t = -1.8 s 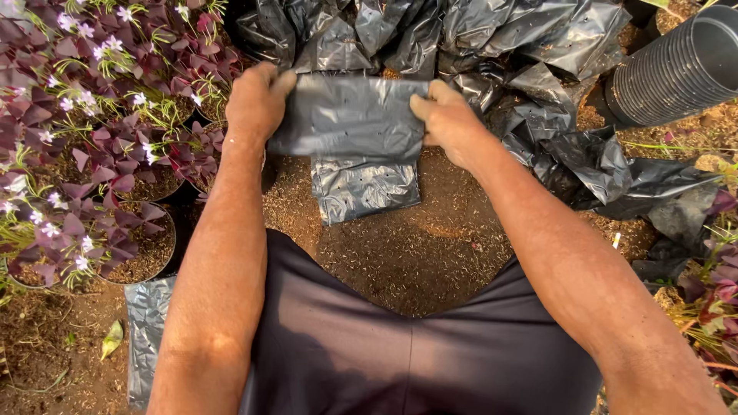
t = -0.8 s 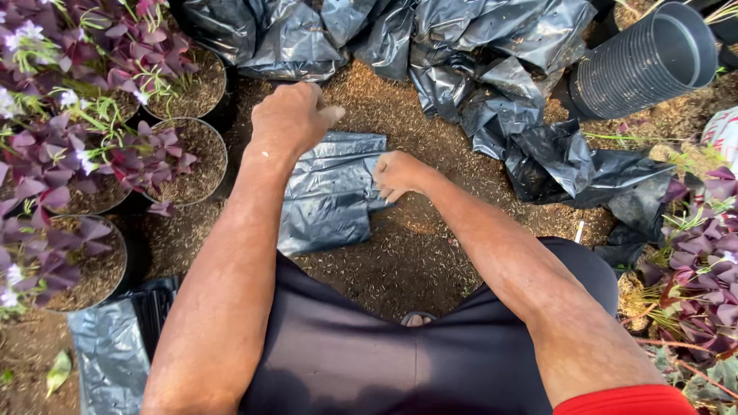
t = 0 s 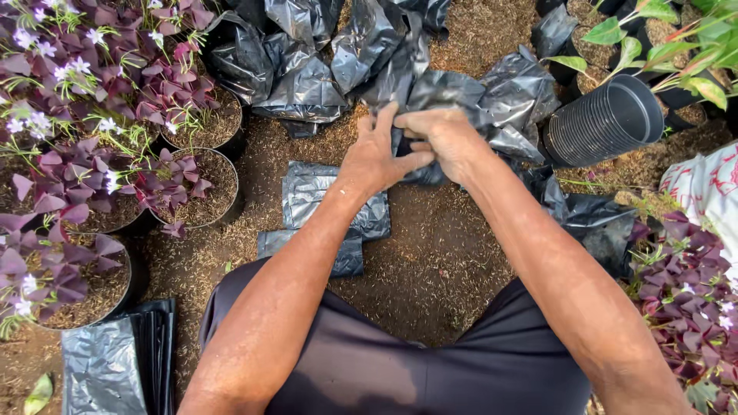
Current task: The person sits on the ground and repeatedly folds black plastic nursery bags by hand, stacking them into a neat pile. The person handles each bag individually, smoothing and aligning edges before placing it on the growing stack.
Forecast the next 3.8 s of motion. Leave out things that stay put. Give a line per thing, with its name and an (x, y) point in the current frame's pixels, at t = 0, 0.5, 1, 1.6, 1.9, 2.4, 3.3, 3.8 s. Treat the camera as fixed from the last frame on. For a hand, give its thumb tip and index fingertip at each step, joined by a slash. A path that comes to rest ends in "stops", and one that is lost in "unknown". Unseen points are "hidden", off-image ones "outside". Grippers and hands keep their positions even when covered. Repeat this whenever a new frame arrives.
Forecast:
black plastic nursery bag: (438, 104) (442, 135) (405, 124) (417, 105) (407, 120) (404, 126) (446, 146) (431, 133)
left hand: (420, 154)/(387, 106) (359, 122)/(360, 107) (326, 121)/(326, 98) (330, 121)/(332, 106) (330, 121)/(329, 107) (336, 133)/(339, 126) (373, 140)/(366, 138) (355, 128)/(341, 121)
right hand: (406, 123)/(400, 124) (482, 95)/(469, 114) (537, 89)/(513, 105) (431, 102)/(427, 94) (404, 119)/(405, 114) (403, 141)/(397, 133) (410, 136)/(399, 139) (422, 120)/(414, 115)

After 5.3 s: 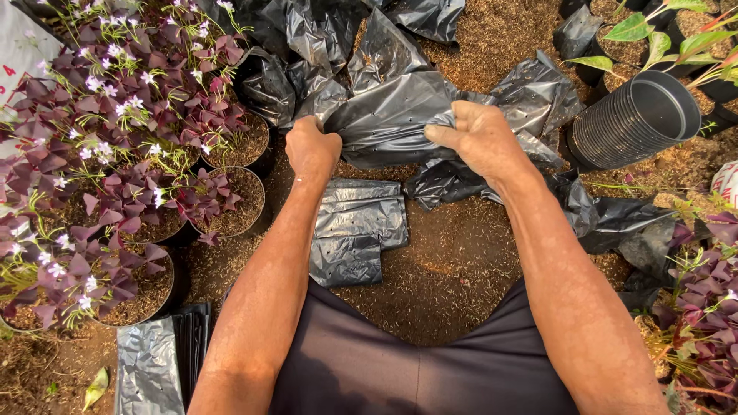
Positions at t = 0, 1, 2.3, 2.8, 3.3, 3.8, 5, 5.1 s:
black plastic nursery bag: (390, 120) (423, 140) (355, 132) (373, 139) (350, 126) (358, 149) (413, 152) (412, 147)
left hand: (327, 140)/(322, 138) (363, 116)/(367, 120) (298, 75)/(318, 80) (325, 82)/(340, 83) (271, 77)/(286, 98) (293, 109)/(311, 124) (348, 146)/(354, 130) (350, 143)/(358, 133)
right hand: (423, 137)/(424, 127) (488, 87)/(480, 98) (419, 139)/(422, 138) (411, 142)/(437, 72) (431, 120)/(431, 117) (403, 141)/(395, 130) (459, 133)/(460, 126) (463, 130)/(464, 123)

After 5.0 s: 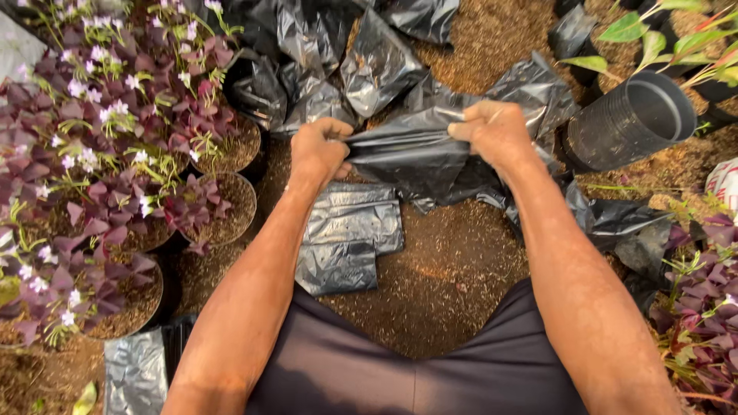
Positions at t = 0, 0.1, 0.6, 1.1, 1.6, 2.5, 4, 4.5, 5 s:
black plastic nursery bag: (409, 152) (407, 148) (403, 173) (375, 156) (375, 148) (378, 122) (334, 225) (325, 257) (325, 257)
black plastic nursery bag: (450, 187) (450, 187) (450, 187) (450, 187) (450, 187) (450, 187) (450, 187) (436, 171) (434, 148)
left hand: (343, 148)/(350, 131) (345, 144)/(353, 134) (378, 144)/(371, 133) (357, 109)/(353, 107) (367, 120)/(364, 115) (310, 110)/(323, 124) (315, 135)/(296, 144) (354, 152)/(337, 153) (405, 182)/(367, 136)
right hand: (455, 132)/(456, 125) (459, 129)/(461, 122) (445, 110)/(458, 86) (408, 154)/(409, 148) (421, 136)/(426, 92) (444, 104)/(434, 107) (368, 217)/(367, 217) (450, 171)/(461, 153) (472, 127)/(472, 124)

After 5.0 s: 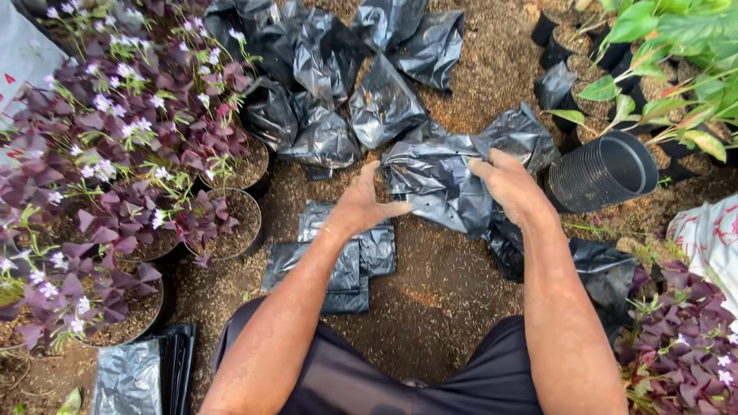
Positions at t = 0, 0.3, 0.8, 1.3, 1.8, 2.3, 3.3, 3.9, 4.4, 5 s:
black plastic nursery bag: (438, 182) (436, 183) (405, 178) (401, 172) (458, 198) (414, 168) (410, 159) (411, 176) (407, 194) (363, 137)
left hand: (406, 209)/(372, 162) (395, 190)/(387, 164) (365, 188)/(365, 156) (331, 179)/(330, 169) (361, 182)/(376, 165) (338, 171)/(322, 163) (355, 168)/(350, 161) (353, 152)/(349, 146) (380, 162)/(379, 156) (270, 131)/(281, 149)
right hand: (472, 164)/(470, 161) (461, 155)/(460, 160) (433, 138)/(429, 153) (441, 123)/(418, 142) (415, 155)/(392, 157) (431, 143)/(419, 148) (443, 143)/(440, 157) (451, 150)/(452, 163) (376, 175)/(379, 159) (435, 145)/(423, 157)

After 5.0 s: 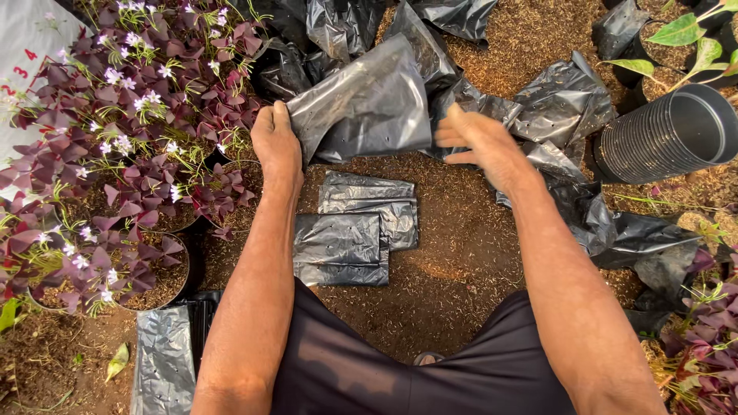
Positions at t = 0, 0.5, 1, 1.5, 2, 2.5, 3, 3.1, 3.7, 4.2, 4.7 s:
black plastic nursery bag: (363, 106) (391, 127) (407, 133) (389, 145) (411, 135) (386, 167) (370, 160) (367, 157) (360, 155) (378, 190) (337, 205)
left hand: (278, 101)/(291, 119) (342, 113)/(336, 119) (356, 135)/(361, 134) (328, 137)/(329, 123) (362, 133)/(360, 126) (360, 125)/(345, 122) (325, 123)/(328, 134) (321, 118)/(325, 127) (312, 124)/(318, 136) (377, 144)/(364, 137) (306, 158)/(281, 158)
right hand: (454, 109)/(443, 123) (428, 113)/(423, 116) (433, 110)/(431, 97) (438, 143)/(453, 139) (468, 114)/(478, 101) (406, 150)/(406, 144) (433, 130)/(424, 136) (439, 124)/(423, 128) (426, 141)/(419, 150) (373, 182)/(378, 155) (382, 190)/(381, 195)

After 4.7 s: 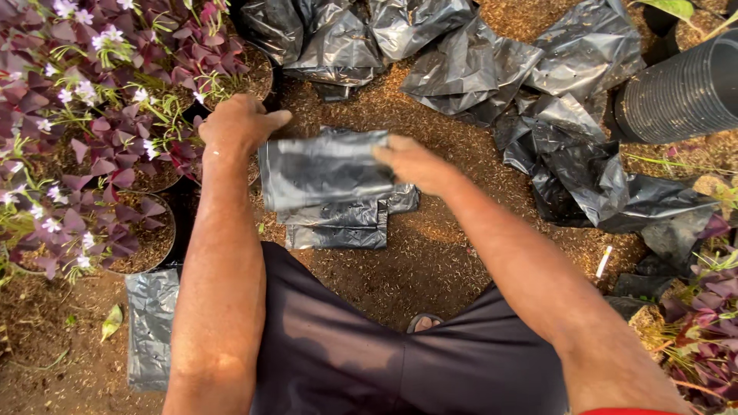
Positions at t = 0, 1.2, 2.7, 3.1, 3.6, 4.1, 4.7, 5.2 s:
black plastic nursery bag: (325, 171) (342, 206) stops
black plastic nursery bag: (455, 71) (427, 160) (420, 104) (411, 115) (411, 123) (404, 114) (403, 130) (393, 117)
left hand: (289, 118)/(262, 118) (379, 122)/(370, 131) (354, 129)/(349, 126) (369, 127)/(353, 122) (376, 131)/(363, 129) (362, 122)/(346, 118) (350, 133)/(339, 121) (331, 106)/(334, 92)
right hand: (375, 153)/(374, 159) (433, 116)/(424, 110) (445, 88)/(447, 102) (421, 110)/(428, 109) (406, 119)/(416, 111) (406, 121)/(411, 112) (402, 128)/(421, 134) (438, 79)/(438, 91)

